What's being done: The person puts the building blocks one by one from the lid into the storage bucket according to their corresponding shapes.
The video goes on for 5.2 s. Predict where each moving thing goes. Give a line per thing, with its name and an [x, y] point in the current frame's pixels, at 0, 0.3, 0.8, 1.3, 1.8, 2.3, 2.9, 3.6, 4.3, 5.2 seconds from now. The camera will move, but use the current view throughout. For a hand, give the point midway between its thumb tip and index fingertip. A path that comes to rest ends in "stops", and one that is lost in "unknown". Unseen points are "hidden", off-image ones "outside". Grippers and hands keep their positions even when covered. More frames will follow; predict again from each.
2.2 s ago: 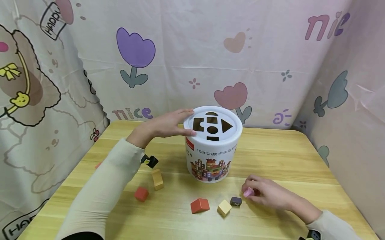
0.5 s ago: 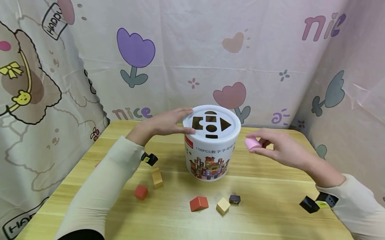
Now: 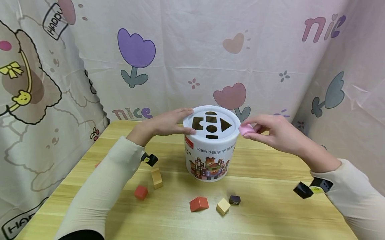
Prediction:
pink semicircle block: [247, 131] [240, 121] [231, 113] [217, 105] [212, 108] [211, 111] hidden hidden hidden hidden
right hand: [241, 134] [235, 124] [224, 114] [211, 107] [206, 107] [205, 110] [212, 110] [228, 125] [241, 144] [238, 187]

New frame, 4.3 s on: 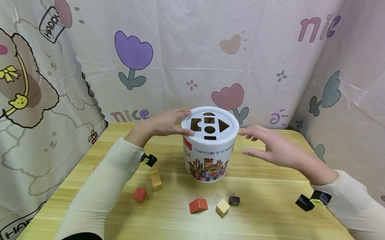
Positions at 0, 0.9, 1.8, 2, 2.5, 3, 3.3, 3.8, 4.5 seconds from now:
dark purple flat block: [234, 201] [234, 201] [234, 200] [234, 200] [236, 190] [238, 170] [236, 158] [225, 138] [211, 133]
right hand: [239, 144] [237, 187] [231, 204] [232, 203] [234, 192] [238, 171] [236, 158] [224, 138] [209, 133]

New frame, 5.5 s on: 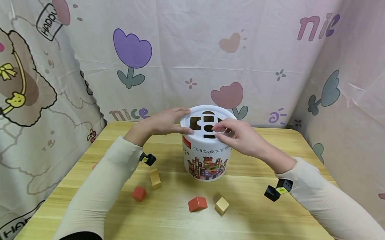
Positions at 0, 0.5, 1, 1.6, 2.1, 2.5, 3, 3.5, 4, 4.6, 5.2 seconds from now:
pale yellow cube block: [221, 205] [221, 205] [221, 205] [221, 205] [221, 205] [221, 205] [221, 206] [222, 203] [224, 187] [224, 165] [220, 136]
right hand: [211, 134] [219, 141] [224, 161] [220, 185] [219, 200] [218, 206] [218, 207] [220, 203] [219, 188] [221, 164] [218, 135]

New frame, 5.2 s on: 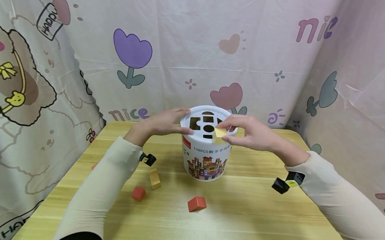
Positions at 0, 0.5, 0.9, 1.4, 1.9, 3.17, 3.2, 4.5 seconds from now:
pale yellow cube block: [220, 135] [215, 118] [212, 114] [209, 116] hidden hidden hidden hidden
right hand: [217, 135] [212, 116] [208, 111] [205, 114] [204, 116] [225, 123] stops

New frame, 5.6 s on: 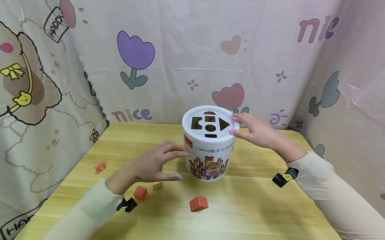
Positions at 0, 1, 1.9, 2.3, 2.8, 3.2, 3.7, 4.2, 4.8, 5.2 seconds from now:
red triangular block: [199, 204] [199, 204] [200, 203] [201, 204] [198, 196] [195, 191] [199, 176] [203, 156] [211, 131] [215, 119]
left hand: [182, 169] [192, 199] [198, 206] [199, 207] [196, 204] [197, 197] [199, 181] [204, 161] [212, 135] [216, 122]

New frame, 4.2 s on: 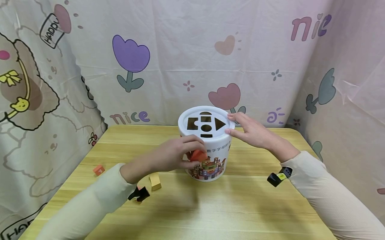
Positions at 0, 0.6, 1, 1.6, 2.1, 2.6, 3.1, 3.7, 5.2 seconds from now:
red triangular block: [198, 156] [205, 131] [209, 119] [215, 116] [219, 119] [219, 121] hidden hidden hidden
left hand: [199, 161] [206, 135] [211, 122] [216, 119] [220, 123] [222, 125] [214, 121] [189, 124] [153, 168]

